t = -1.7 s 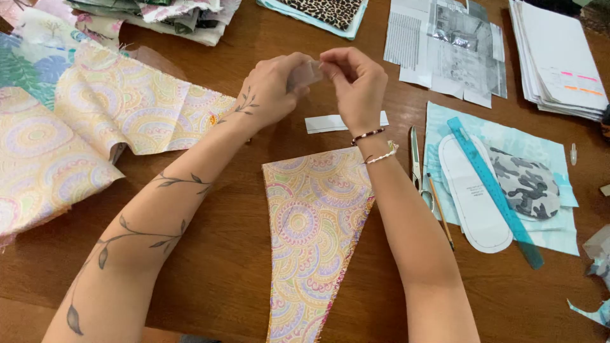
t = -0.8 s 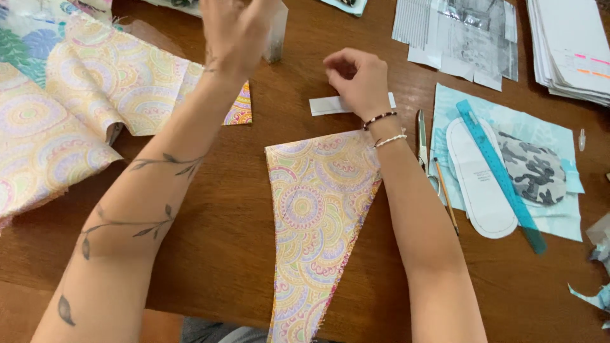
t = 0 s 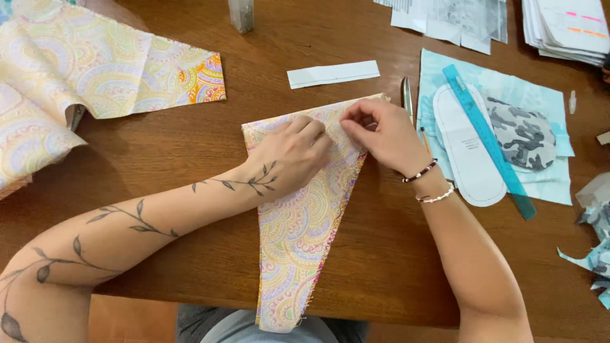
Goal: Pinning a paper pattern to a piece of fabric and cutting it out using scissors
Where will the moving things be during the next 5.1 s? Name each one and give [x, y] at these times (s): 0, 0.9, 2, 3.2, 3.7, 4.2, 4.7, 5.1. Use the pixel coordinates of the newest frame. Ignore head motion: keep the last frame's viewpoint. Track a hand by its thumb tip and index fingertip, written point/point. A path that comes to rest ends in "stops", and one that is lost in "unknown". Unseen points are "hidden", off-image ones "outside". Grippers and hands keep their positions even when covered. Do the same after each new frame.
pastel paisley triangular fabric piece: [303, 198] [301, 198] [308, 202] [311, 171] [312, 206] [325, 208] stops
left hand: [325, 158]/[320, 146] [328, 162]/[327, 130] [330, 173]/[325, 132] [339, 188]/[322, 160] [305, 206]/[319, 181] [325, 213]/[328, 185] [325, 212]/[325, 184] [331, 212]/[329, 184]
right hand: [343, 126]/[343, 122] [343, 131]/[344, 128] [349, 126]/[354, 117] [348, 211]/[346, 210] [345, 192]/[349, 187] [347, 195]/[351, 191] [348, 188]/[349, 188] [340, 194]/[349, 187]

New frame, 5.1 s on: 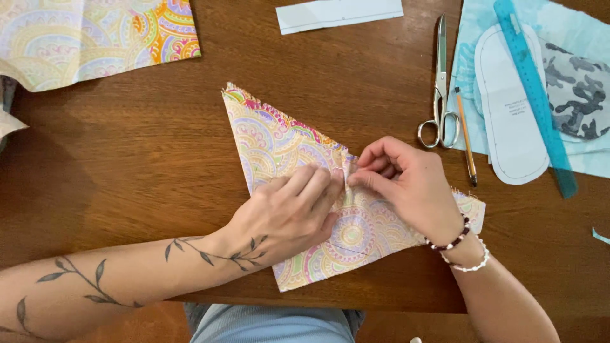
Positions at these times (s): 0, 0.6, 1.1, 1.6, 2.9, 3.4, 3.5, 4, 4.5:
pastel paisley triangular fabric piece: [334, 195] [310, 192] [285, 213] [302, 218] [322, 221] stops
blue-headed sewing pin: hidden hidden hidden [383, 221] [379, 210] [378, 211] [380, 208] hidden hidden
left hand: [337, 204]/[336, 171] [322, 219]/[346, 187] [311, 202]/[302, 209] [340, 251]/[375, 218] [352, 248]/[381, 202] [351, 250]/[378, 206] [351, 250]/[378, 206] [354, 246]/[373, 197] [354, 248]/[374, 197]
right hand: [349, 178]/[360, 169] outside [352, 43]/[355, 50] [386, 229]/[388, 221] [383, 217]/[383, 216] [382, 215]/[383, 213] [383, 214]/[383, 212] [383, 223]/[384, 226] [390, 225]/[391, 227]

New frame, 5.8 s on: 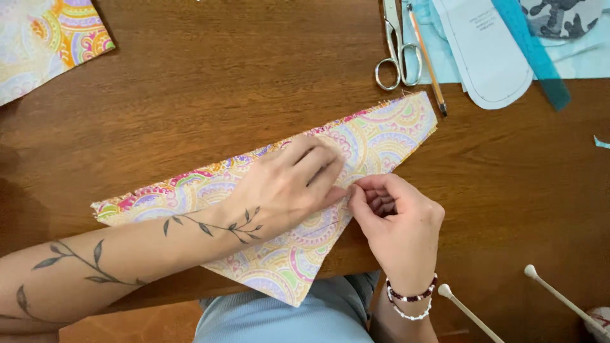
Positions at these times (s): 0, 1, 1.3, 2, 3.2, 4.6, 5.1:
left hand: [349, 187]/[333, 164] [341, 181]/[329, 180] [338, 177]/[329, 178] [336, 178]/[334, 177] [345, 193]/[335, 166] [340, 179]/[329, 184] [337, 186]/[344, 166]
right hand: [357, 190]/[357, 192] [351, 182]/[380, 188] [353, 179]/[379, 196] [355, 189]/[365, 181] [359, 184]/[362, 186] [352, 177]/[360, 175] [352, 186]/[372, 183]

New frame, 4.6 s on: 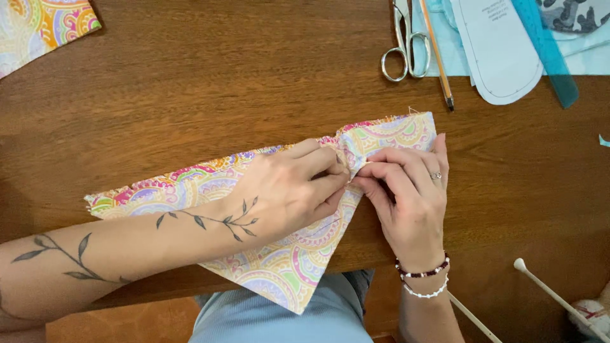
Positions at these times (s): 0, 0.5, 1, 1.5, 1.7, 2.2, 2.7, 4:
pastel paisley triangular fabric piece: [284, 200] [283, 200] [281, 193] [278, 196] [272, 197] [268, 194] stops
blue-headed sewing pin: [351, 179] [357, 176] [356, 176] [356, 176] [351, 172] [350, 171] [351, 172] [348, 167]
left hand: [345, 177]/[333, 182] [342, 184]/[350, 164] [338, 189]/[344, 156] [334, 184]/[336, 137] [328, 175]/[324, 174] [330, 178]/[317, 161] [331, 180]/[322, 154] [334, 177]/[317, 152]
right hand: [357, 174]/[365, 172] [357, 184]/[378, 181] [366, 189]/[361, 181] [359, 189]/[367, 184] [357, 178]/[370, 175] [352, 177]/[361, 174] [359, 183]/[355, 176] [355, 179]/[373, 175]

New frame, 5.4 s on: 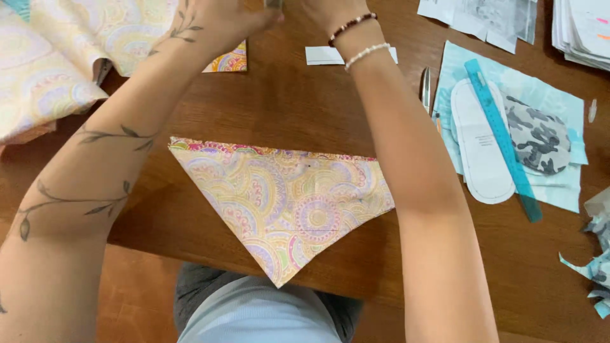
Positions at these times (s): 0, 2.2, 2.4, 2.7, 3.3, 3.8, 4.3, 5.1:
black-headed sewing pin: hidden [367, 140] [345, 176] [307, 237] [311, 234] [303, 240] [303, 238] [307, 232]
right hand: [290, 12]/[306, 25] [380, 147]/[376, 141] [342, 202]/[339, 198] [316, 239]/[317, 238] [318, 236]/[316, 235] [306, 240]/[308, 239] [307, 236]/[314, 238] [337, 217]/[345, 212]

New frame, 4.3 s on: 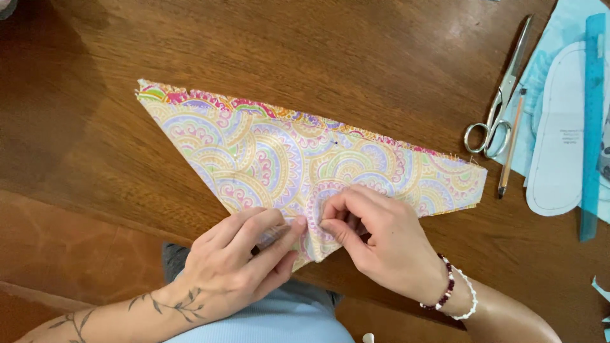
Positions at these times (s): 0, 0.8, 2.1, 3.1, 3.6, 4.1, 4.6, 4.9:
pastel paisley triangular fabric piece: [297, 171] [304, 175] [347, 181] [518, 34] [473, 92] [482, 77] [482, 62] [474, 56]
silver metal scissors: [503, 95] [503, 95] [540, 91] [532, 160] [527, 171] [516, 165] [516, 156] [506, 156]
blue-headed sewing pin: [399, 186] [399, 186] [399, 186] outside [533, 69] [547, 47] [549, 34] [547, 26]
black-headed sewing pin: [317, 225] [322, 215] [322, 215] [465, 108] [439, 154] [453, 142] [452, 130] [447, 120]
left hand: [296, 248]/[303, 220] [283, 248]/[273, 236] [370, 153]/[468, 98] [484, 77]/outside [487, 98]/[566, 46] [495, 81]/[579, 17] [494, 74]/outside [493, 64]/outside
right hand: [323, 223]/[332, 227] [369, 210]/[380, 204] [511, 137]/[564, 133] [477, 215]/[465, 223] [510, 272]/[457, 219] [468, 249]/[454, 225] [454, 242]/[454, 231] [446, 237]/[460, 230]

